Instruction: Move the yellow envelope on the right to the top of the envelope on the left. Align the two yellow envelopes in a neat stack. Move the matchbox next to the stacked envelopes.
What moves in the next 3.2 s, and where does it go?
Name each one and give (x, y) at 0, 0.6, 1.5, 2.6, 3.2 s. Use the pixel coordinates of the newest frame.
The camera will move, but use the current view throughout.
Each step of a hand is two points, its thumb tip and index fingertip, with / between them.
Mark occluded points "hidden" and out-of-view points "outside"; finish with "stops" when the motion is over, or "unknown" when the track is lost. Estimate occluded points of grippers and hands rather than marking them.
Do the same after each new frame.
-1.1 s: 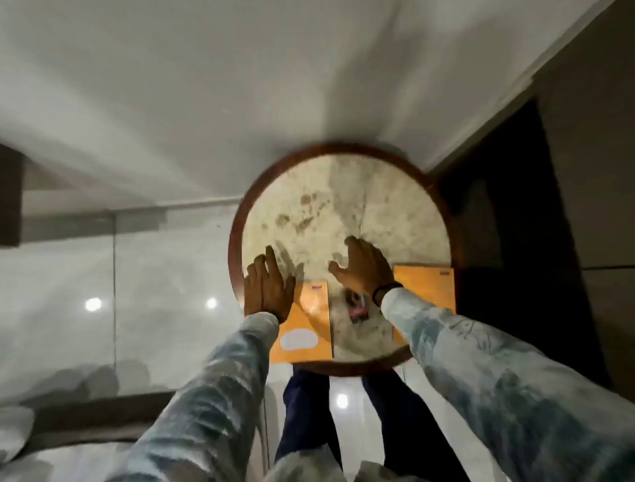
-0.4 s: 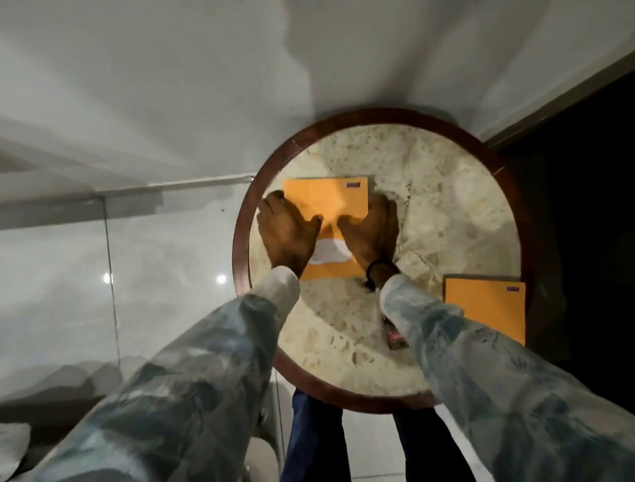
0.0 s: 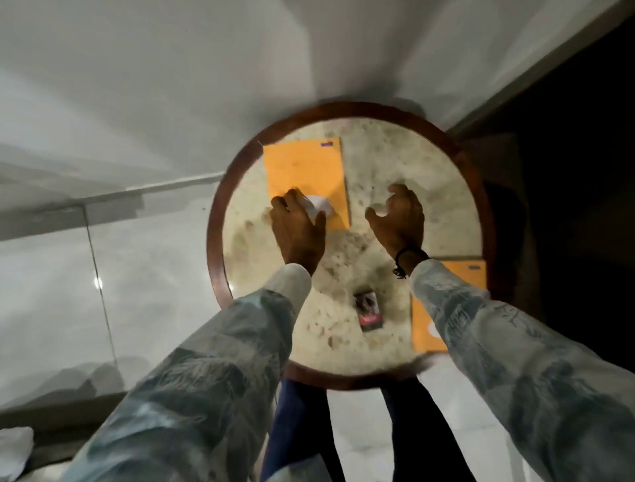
yellow envelope with white label: (449, 303) (452, 301) (304, 188) (303, 177) (305, 175)
small red and black matchbox: (368, 310) (368, 310) (368, 310) (368, 310) (369, 272)
left hand: (323, 212)/(295, 197) (433, 308)/(412, 300) (295, 198)/(272, 188) (292, 183)/(260, 172) (328, 189)/(304, 155)
right hand: (368, 211)/(387, 196) (457, 320)/(480, 313) (322, 193)/(343, 199) (333, 171)/(346, 166) (361, 276)/(376, 256)

